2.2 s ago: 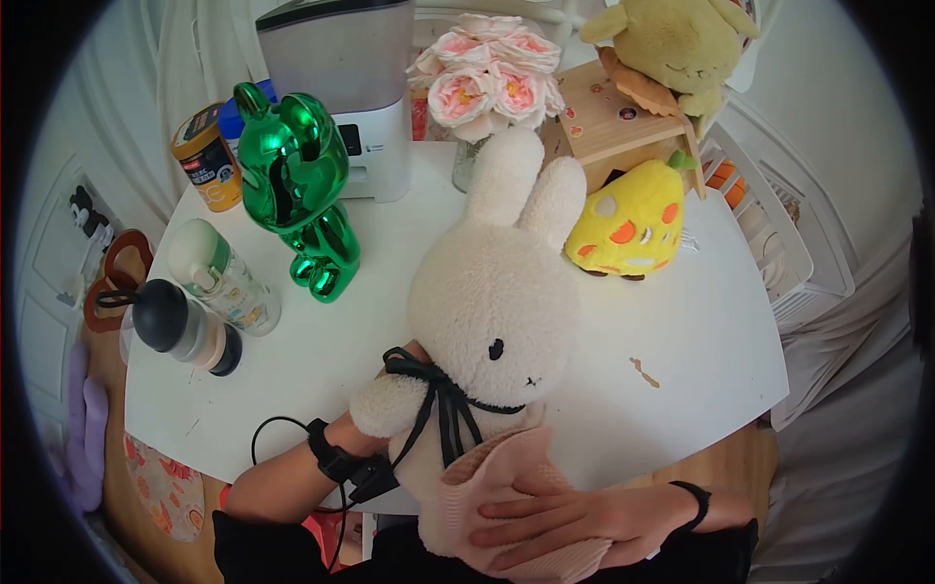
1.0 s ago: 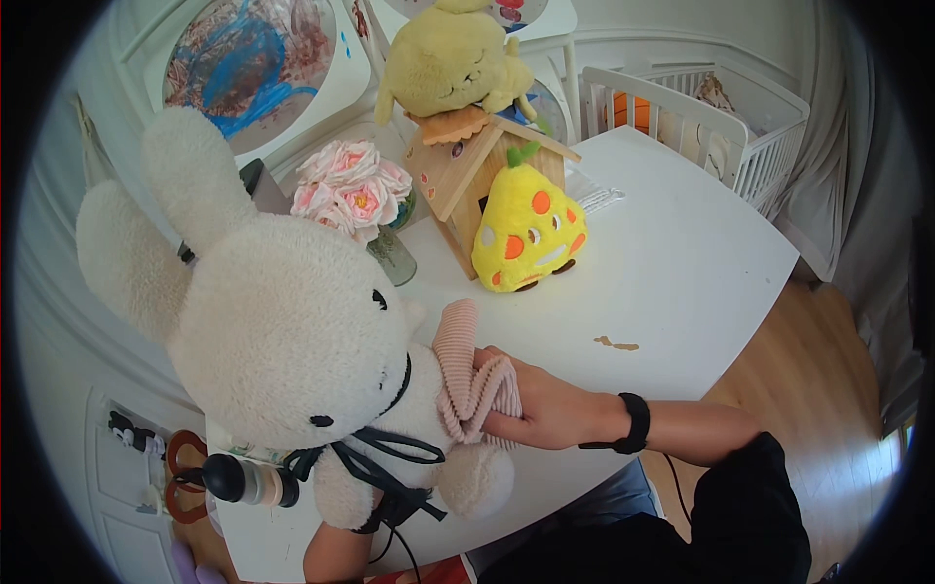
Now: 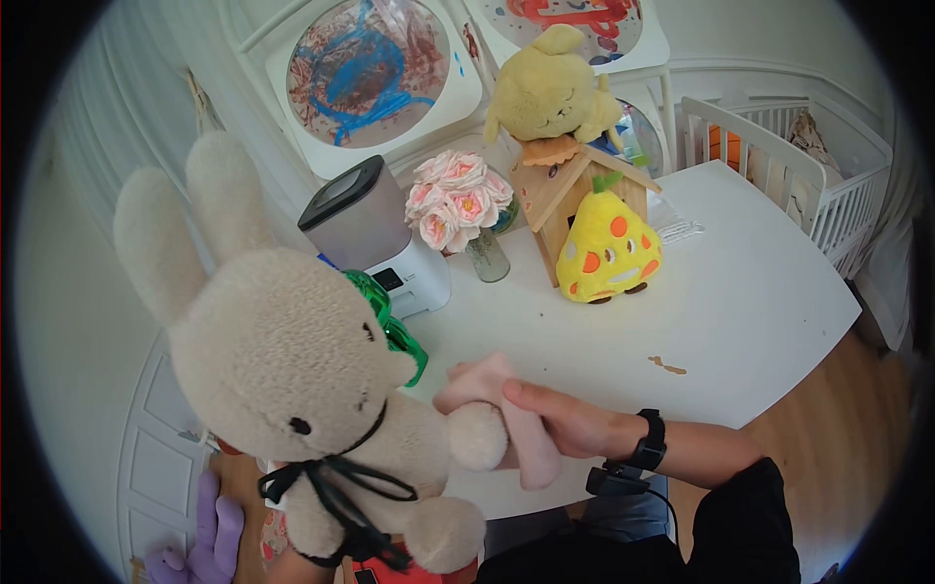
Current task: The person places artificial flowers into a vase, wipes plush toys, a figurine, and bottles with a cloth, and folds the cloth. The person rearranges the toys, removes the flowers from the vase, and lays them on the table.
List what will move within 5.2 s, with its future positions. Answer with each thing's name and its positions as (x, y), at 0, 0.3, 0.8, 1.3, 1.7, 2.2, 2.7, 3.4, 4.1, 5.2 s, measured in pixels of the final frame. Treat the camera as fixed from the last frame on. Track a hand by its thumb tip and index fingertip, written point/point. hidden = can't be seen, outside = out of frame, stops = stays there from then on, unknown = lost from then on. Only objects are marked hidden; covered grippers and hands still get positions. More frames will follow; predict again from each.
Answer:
white plush bunny with black ribbon: (310, 383) (408, 315) (375, 284) (339, 293) (390, 283) (392, 289) (417, 298) (398, 306) (356, 347) (361, 359)
pink textured cloth: (507, 413) (564, 365) (496, 310) (535, 272) (493, 285) (549, 244) (492, 310) (479, 274) (528, 287) (510, 263)
left hand: (361, 504)/(351, 466) (455, 408)/(443, 361) (425, 343)/(409, 303) (410, 324)/(388, 287) (418, 355)/(394, 314) (410, 346)/(407, 319) (444, 350)/(424, 317) (443, 367)/(439, 331) (453, 375)/(440, 333) (436, 384)/(441, 355)
right hand: (514, 377)/(472, 392) (561, 336)/(536, 320) (480, 321)/(484, 284) (533, 228)/(523, 243) (482, 320)/(476, 269) (559, 214)/(547, 232) (480, 316)/(479, 260) (463, 349)/(471, 254) (517, 266)/(496, 275) (520, 260)/(493, 250)

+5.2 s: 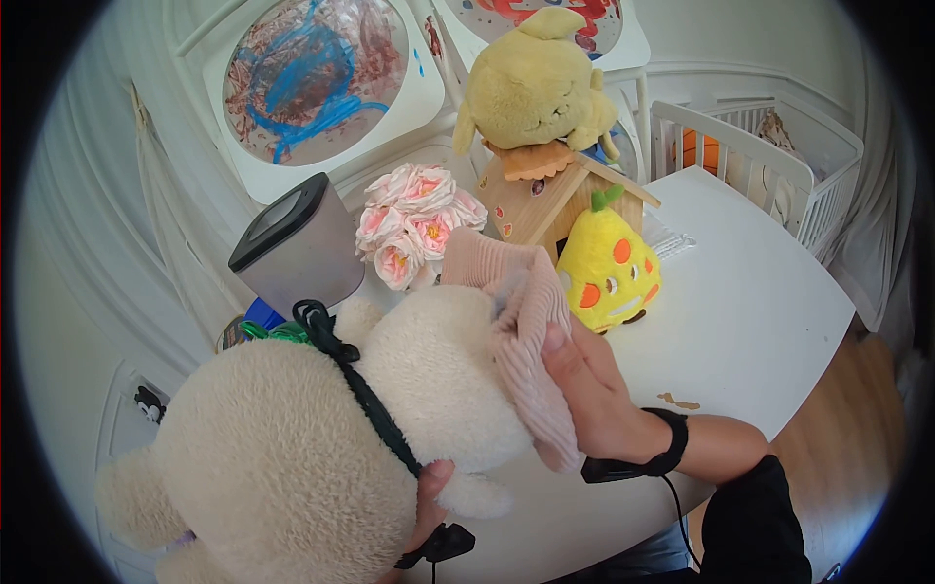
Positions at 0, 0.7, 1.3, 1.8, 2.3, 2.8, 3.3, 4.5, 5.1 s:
white plush bunny with black ribbon: (321, 441) (381, 415) (308, 399) (302, 399) (330, 390) (362, 417) (355, 398) (311, 414) (321, 364)
pink textured cloth: (526, 328) (548, 365) (511, 358) (478, 330) (448, 328) (557, 310) (512, 330) (527, 338) (538, 365)
left hand: (421, 469)/(418, 422) (410, 461)/(427, 407) (326, 460)/(362, 387) (389, 426)/(411, 384) (430, 438)/(428, 401) (461, 462)/(438, 416) (448, 442)/(430, 406) (316, 460)/(359, 400) (394, 408)/(394, 372)
right hand: (548, 329)/(494, 307) (505, 323)/(476, 348) (517, 302)/(471, 325) (466, 468)/(460, 358) (482, 444)/(439, 385) (554, 254)/(539, 279) (507, 354)/(482, 304) (518, 309)/(492, 317) (502, 341)/(496, 359)

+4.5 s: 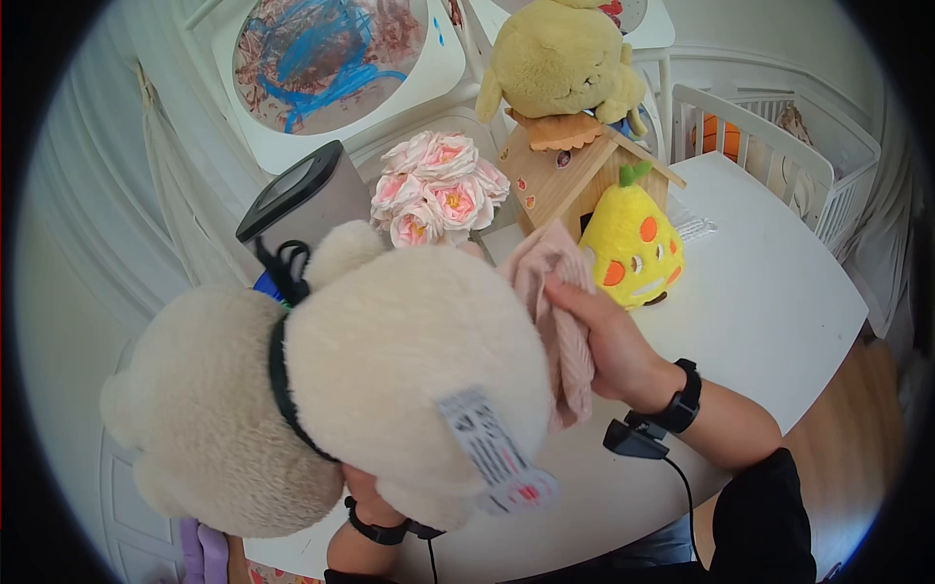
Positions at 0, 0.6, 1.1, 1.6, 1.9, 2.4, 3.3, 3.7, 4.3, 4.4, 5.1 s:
white plush bunny with black ribbon: (321, 391) (336, 337) (482, 311) (527, 337) (528, 402) (553, 378) (757, 115) (692, 140) (683, 140) stops
pink textured cloth: (555, 314) (562, 343) (580, 291) (613, 294) (462, 302) (649, 193) (804, 100) (717, 109) (726, 150) (731, 152) (532, 419)
left hand: (326, 442)/(372, 376) (413, 386)/(412, 347) (524, 406)/(498, 345) (520, 452)/(468, 397) (497, 472)/(453, 350) (556, 484)/(492, 386) (561, 489)/(579, 468) (568, 472)/(585, 449) (569, 471)/(589, 445) (572, 470)/(592, 444) (511, 435)/(513, 412)
right hand: (548, 283)/(517, 290) (526, 316)/(518, 335) (605, 300)/(562, 265) (549, 340)/(558, 268) (572, 358)/(561, 290) (568, 477)/(575, 378) (790, 94)/(785, 69) (712, 111)/(704, 93) (699, 115)/(693, 99) (708, 118)/(703, 96) (539, 374)/(515, 356)

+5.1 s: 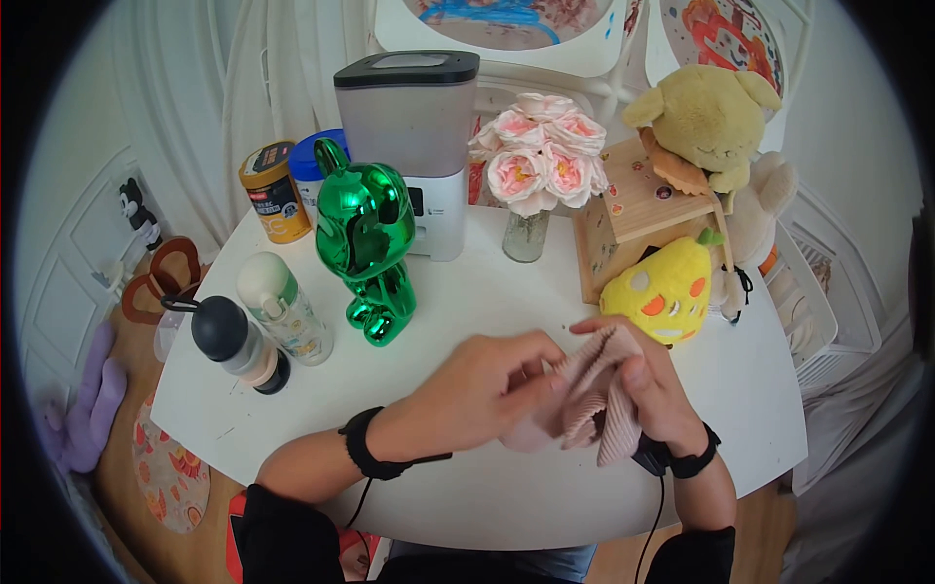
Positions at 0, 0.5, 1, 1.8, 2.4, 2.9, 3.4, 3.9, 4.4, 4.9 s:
pink textured cloth: (587, 394) (560, 325) (544, 379) (715, 312) (625, 278) (594, 339) (590, 323) (585, 326) (606, 391) (569, 339)
shiny green bear figurine: (367, 241) (367, 241) (367, 241) (407, 247) (487, 348) (470, 328) (468, 317) (423, 468) (481, 399) (475, 244)
left hand: (553, 403)/(555, 382) (560, 408)/(554, 258) (539, 379)/(558, 340) (456, 265)/(388, 167) (577, 394)/(512, 249) (525, 395)/(489, 255) (520, 306)/(481, 254) (531, 340)/(494, 294) (528, 411)/(498, 326) (554, 366)/(487, 283)
right hand: (651, 352)/(589, 332) (626, 360)/(599, 358) (592, 399)/(570, 354) (734, 308)/(735, 241) (632, 341)/(589, 298) (593, 357)/(586, 270) (584, 366)/(577, 279) (563, 433)/(551, 319) (617, 302)/(543, 293) (488, 496)/(503, 377)

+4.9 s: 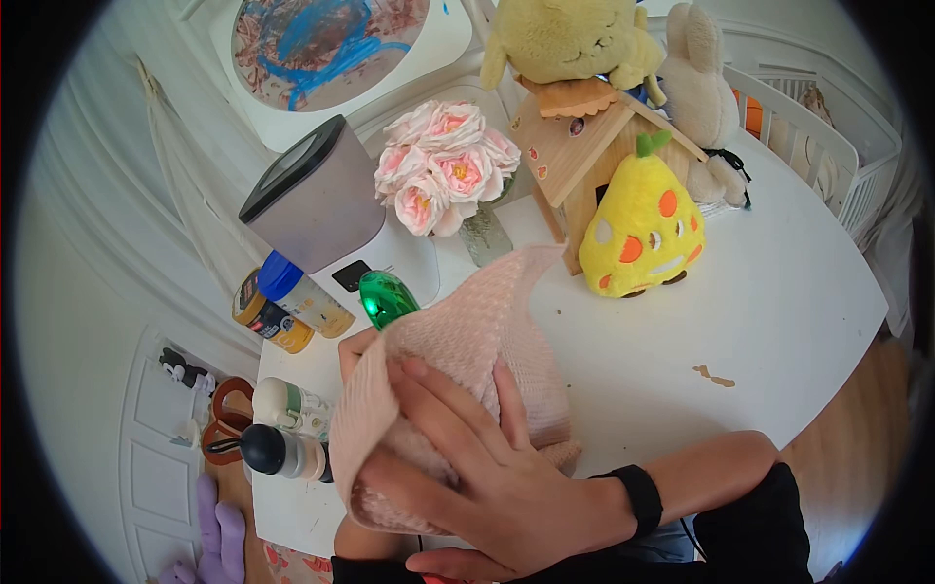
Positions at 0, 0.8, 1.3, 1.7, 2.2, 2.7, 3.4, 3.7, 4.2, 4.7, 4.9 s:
pink textured cloth: (453, 380) (427, 401) (417, 370) (448, 361) (407, 408) (506, 457) (454, 471) (506, 432) (407, 374) (457, 363) (430, 390)
shiny green bear figurine: (389, 304) (505, 527) hidden hidden hidden (455, 547) (444, 487) (438, 454) hidden hidden hidden
left hand: (463, 405)/(397, 341) (488, 477)/(457, 372) (377, 386)/(400, 338) (387, 416)/(403, 370) (415, 442)/(425, 388) (433, 479)/(450, 391) (430, 527)/(449, 395) (413, 503)/(432, 374) (347, 371)/(378, 321) (421, 443)/(406, 329) (454, 475)/(427, 341)
right hand: (406, 546)/(380, 445) (448, 393)/(395, 291) (404, 482)/(395, 359) (425, 502)/(410, 480) (429, 543)/(390, 447) (470, 414)/(406, 329) (468, 483)/(381, 379) (479, 363)/(426, 357) (422, 488)/(401, 369) (439, 571)/(424, 545) (435, 543)/(381, 484)

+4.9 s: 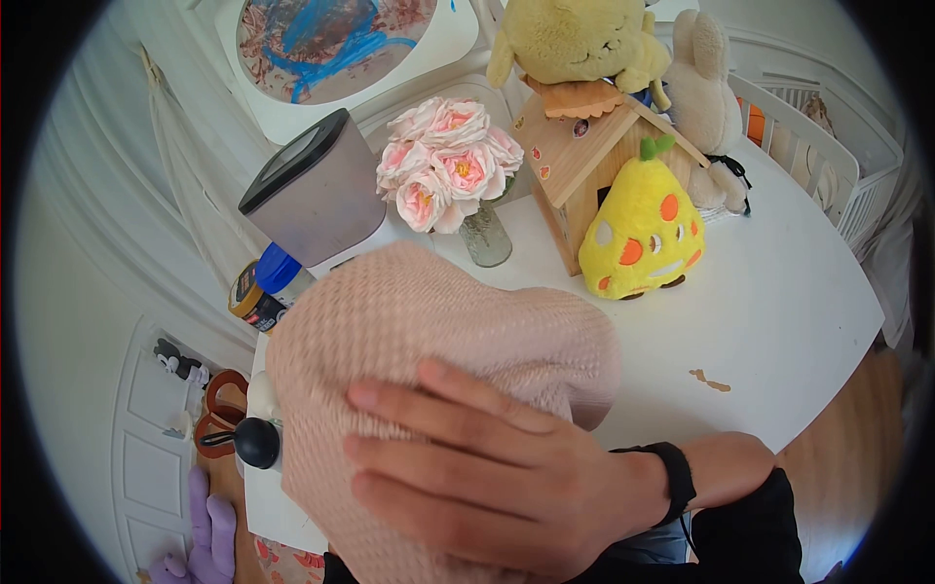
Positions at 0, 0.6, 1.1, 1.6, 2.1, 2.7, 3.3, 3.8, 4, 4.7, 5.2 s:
pink textured cloth: (431, 387) (523, 431) (403, 364) (537, 355) (425, 335) (506, 385) (449, 370) (506, 379) (470, 362) (461, 351) (514, 376)
shiny green bear figurine: hidden (462, 450) (402, 472) (461, 403) (439, 385) (419, 367) (440, 500) (424, 362) (356, 343) (439, 410) (376, 333)
left hand: (452, 473)/(427, 338) (494, 494)/(453, 366) (390, 385)/(369, 332) (423, 443)/(396, 355) (387, 353)/(365, 318) (400, 356)/(375, 317) (426, 447)/(389, 372) (406, 353)/(382, 311) (401, 339)/(359, 305) (430, 447)/(402, 343) (391, 339)/(345, 302)
right hand: (433, 541)/(381, 481) (491, 368)/(422, 384) (450, 489)/(398, 356) (510, 283)/(427, 328) (443, 478)/(409, 356) (482, 322)/(467, 293) (459, 393)/(436, 276) (488, 312)/(445, 297) (444, 416)/(434, 321) (470, 353)/(436, 283) (449, 413)/(480, 313)

